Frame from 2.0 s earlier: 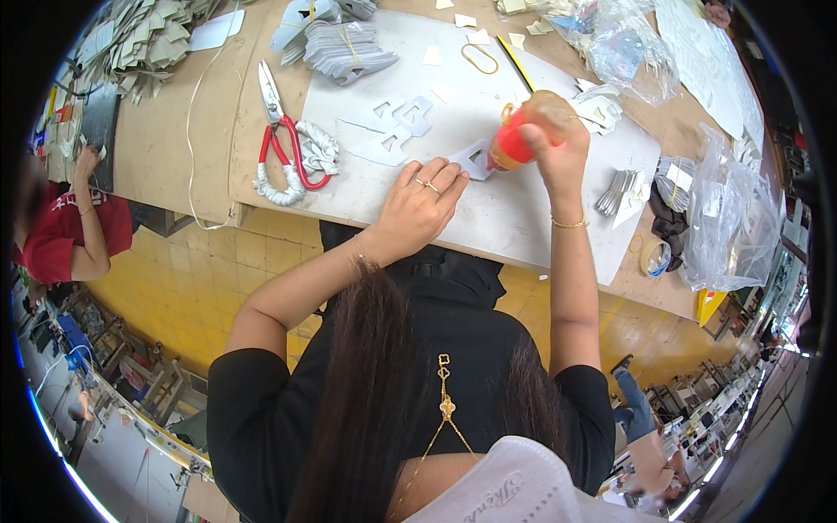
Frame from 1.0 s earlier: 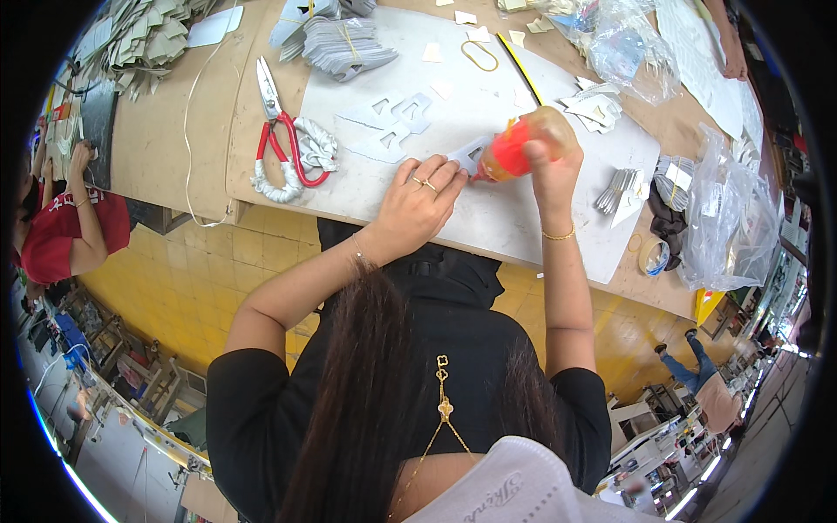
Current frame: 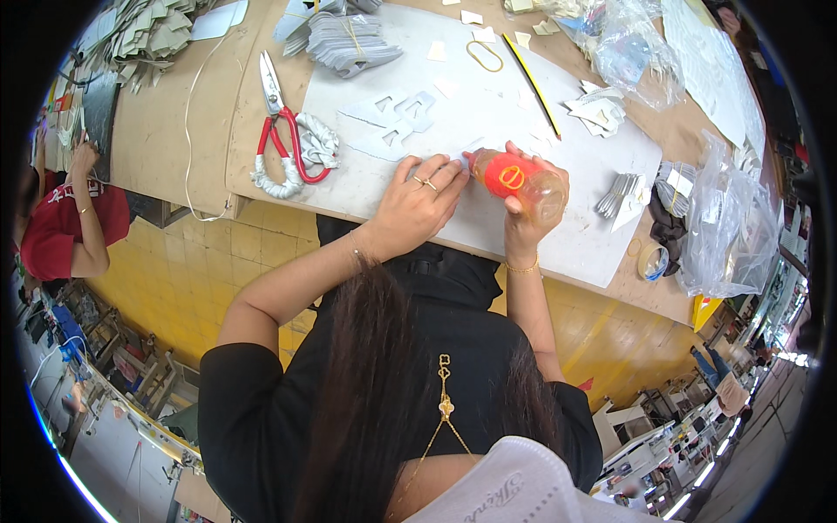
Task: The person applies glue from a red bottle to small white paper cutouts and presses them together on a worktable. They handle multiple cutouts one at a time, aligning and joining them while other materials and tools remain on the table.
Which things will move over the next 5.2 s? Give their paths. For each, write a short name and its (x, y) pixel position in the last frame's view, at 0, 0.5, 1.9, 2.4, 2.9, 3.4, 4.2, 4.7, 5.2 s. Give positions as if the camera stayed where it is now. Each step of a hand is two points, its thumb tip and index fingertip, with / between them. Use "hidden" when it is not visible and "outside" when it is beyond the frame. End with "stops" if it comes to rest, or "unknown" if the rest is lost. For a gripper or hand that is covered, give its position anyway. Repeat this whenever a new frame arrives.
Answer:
red glue bottle: (518, 180) (618, 194) (591, 191) (589, 191) (591, 189) (572, 154) (540, 121) (514, 130) (533, 115)
red-handled scissors: (281, 127) (281, 127) (281, 127) (281, 127) (273, 130) (253, 121) stops
white paper cutout: (471, 153) (476, 160) (391, 191) (374, 177) (361, 176) stops
left hand: (449, 199)/(465, 174) (449, 171)/(452, 152) (370, 183)/(367, 181) (352, 167)/(349, 163) (309, 186)/(298, 172) (408, 174)/(402, 143) (449, 175)/(456, 154) stops
right hand: (508, 205)/(537, 155) (665, 232)/(631, 173) (639, 198)/(607, 163) (638, 197)/(603, 161) (642, 196)/(604, 159) (610, 166)/(594, 130) (546, 112)/(549, 95) (533, 118)/(525, 99) (515, 108)/(531, 92)

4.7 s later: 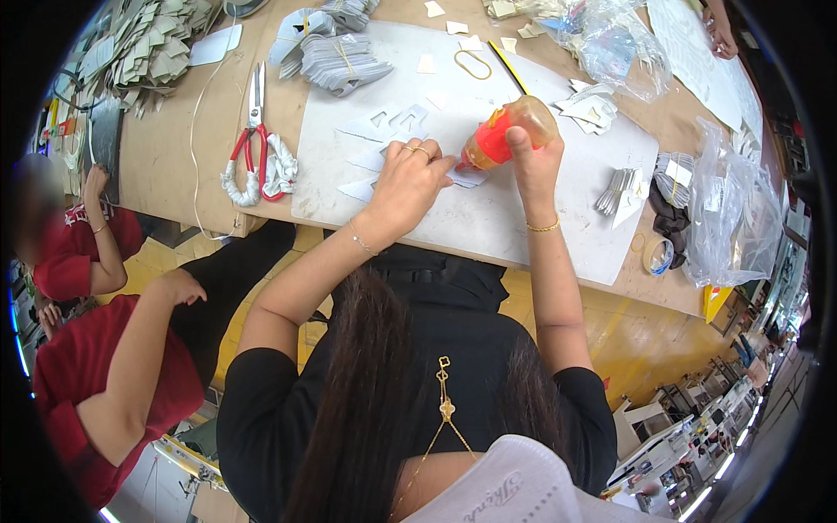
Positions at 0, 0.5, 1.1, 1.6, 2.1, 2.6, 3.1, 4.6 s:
red glue bottle: (506, 135) (524, 119) (560, 136) (532, 139) (542, 160) (530, 185) (521, 167) (594, 168)
white paper cutout: (466, 173) (469, 166) (471, 165) (471, 166) (472, 164) (472, 163) (468, 169) (482, 98)
right hand: (523, 121)/(516, 103) (505, 114)/(520, 96) (597, 127)/(567, 106) (529, 135)/(540, 115) (568, 160)/(546, 133) (531, 201)/(547, 161) (541, 190)/(548, 142) (642, 185)/(605, 145)

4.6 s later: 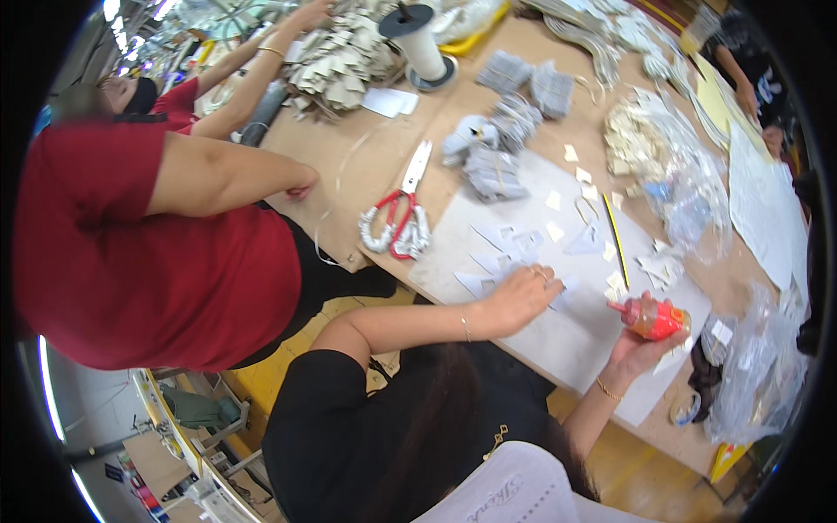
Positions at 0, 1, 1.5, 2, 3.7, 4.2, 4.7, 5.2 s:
red glue bottle: (653, 318) (652, 320) (653, 324) (625, 300) (647, 306) (614, 293) (646, 325) (603, 338)
white paper cutout: (562, 293) (573, 305) (571, 310) (567, 306) stops
left hand: (541, 305)/(552, 287) (544, 337)/(567, 315) (539, 357)/(569, 328) (537, 356)/(562, 325) (533, 356)/(560, 337) stops
right hand: (686, 338)/(667, 300) (685, 334)/(666, 302) (682, 350)/(669, 303) (632, 306)/(638, 282) (677, 301)/(662, 279) (601, 287)/(619, 278) (676, 331)/(664, 304) (595, 352)/(622, 324)

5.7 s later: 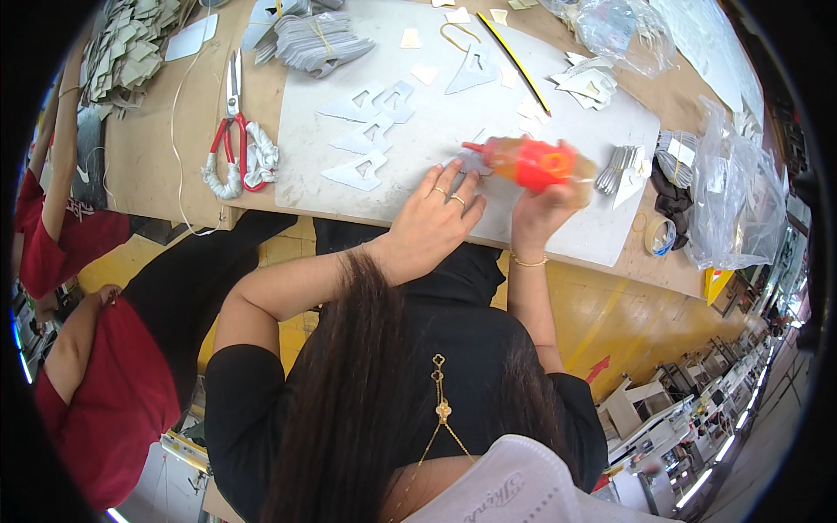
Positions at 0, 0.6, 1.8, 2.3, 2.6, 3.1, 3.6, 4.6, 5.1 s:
red glue bottle: (538, 165) (530, 188) (602, 180) (600, 179) (600, 178) (599, 176) (565, 154) (558, 120) (578, 112)
white paper cutout: (472, 157) (478, 149) (480, 157) (480, 158) (480, 167) (445, 87) stops
left hand: (459, 224)/(479, 195) (463, 225)/(479, 194) (456, 173)/(457, 159) (456, 170)/(460, 159) (459, 175)/(456, 166) (444, 104)/(435, 101) (458, 203)/(471, 170) (463, 209)/(471, 170) (463, 209)/(472, 170)
right hand: (564, 191)/(566, 146) (516, 211)/(544, 163) (652, 204)/(609, 157) (650, 201)/(606, 155) (650, 201)/(607, 155) (651, 196)/(612, 151) (583, 166)/(577, 132) (566, 119)/(567, 95) (627, 107)/(568, 81)

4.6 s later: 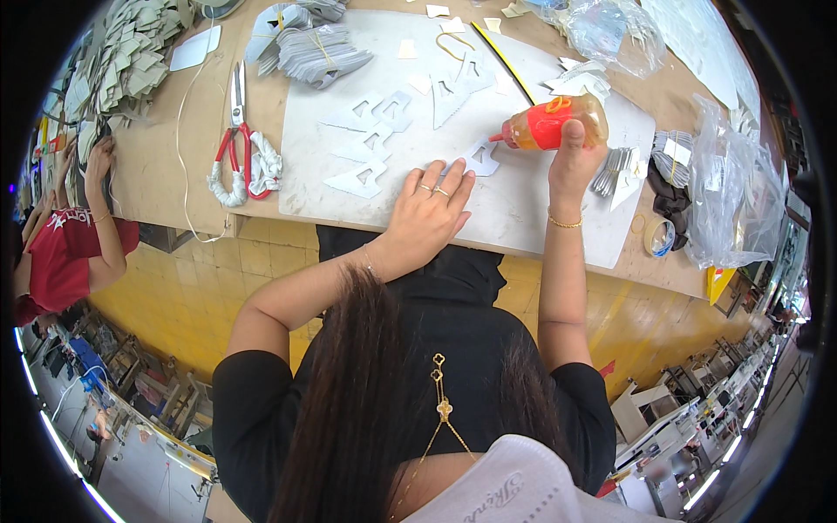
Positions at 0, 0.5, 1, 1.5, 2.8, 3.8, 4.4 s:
red glue bottle: (552, 124) (573, 116) (524, 118) (599, 134) (525, 124) (530, 187) (537, 185)
left hand: (463, 215)/(469, 176) (462, 215)/(470, 176) (463, 213)/(474, 176) (467, 214)/(476, 176) (449, 183)/(461, 171) (455, 181)/(455, 163) (455, 178)/(454, 164)
right hand: (559, 123)/(560, 100) (620, 109)/(561, 86) (488, 124)/(518, 97) (635, 115)/(588, 95) (499, 120)/(525, 100) (523, 213)/(549, 167) (540, 206)/(559, 168)

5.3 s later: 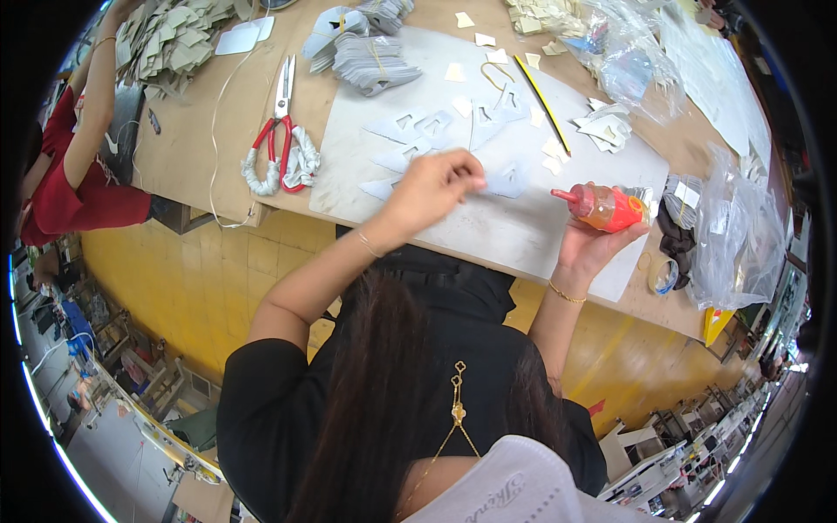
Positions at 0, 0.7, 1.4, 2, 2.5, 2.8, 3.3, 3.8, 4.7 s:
red glue bottle: (605, 208) (601, 202) (576, 186) (554, 162) (570, 153) (557, 150) (568, 159) (551, 167) (543, 207)
white paper cutout: (498, 180) (357, 129) (364, 128) stops
left hand: (481, 184)/(477, 181) (338, 131)/(334, 133) (428, 168)/(427, 149) (487, 235)/(498, 207) (493, 236)/(504, 199) stops
right hand: (650, 232)/(613, 189) (648, 222)/(610, 181) (597, 198)/(599, 167) (544, 159)/(561, 144) (571, 147)/(582, 130) (530, 149)/(554, 134) (563, 151)/(576, 138) (528, 168)/(550, 152) (527, 227)/(559, 187)

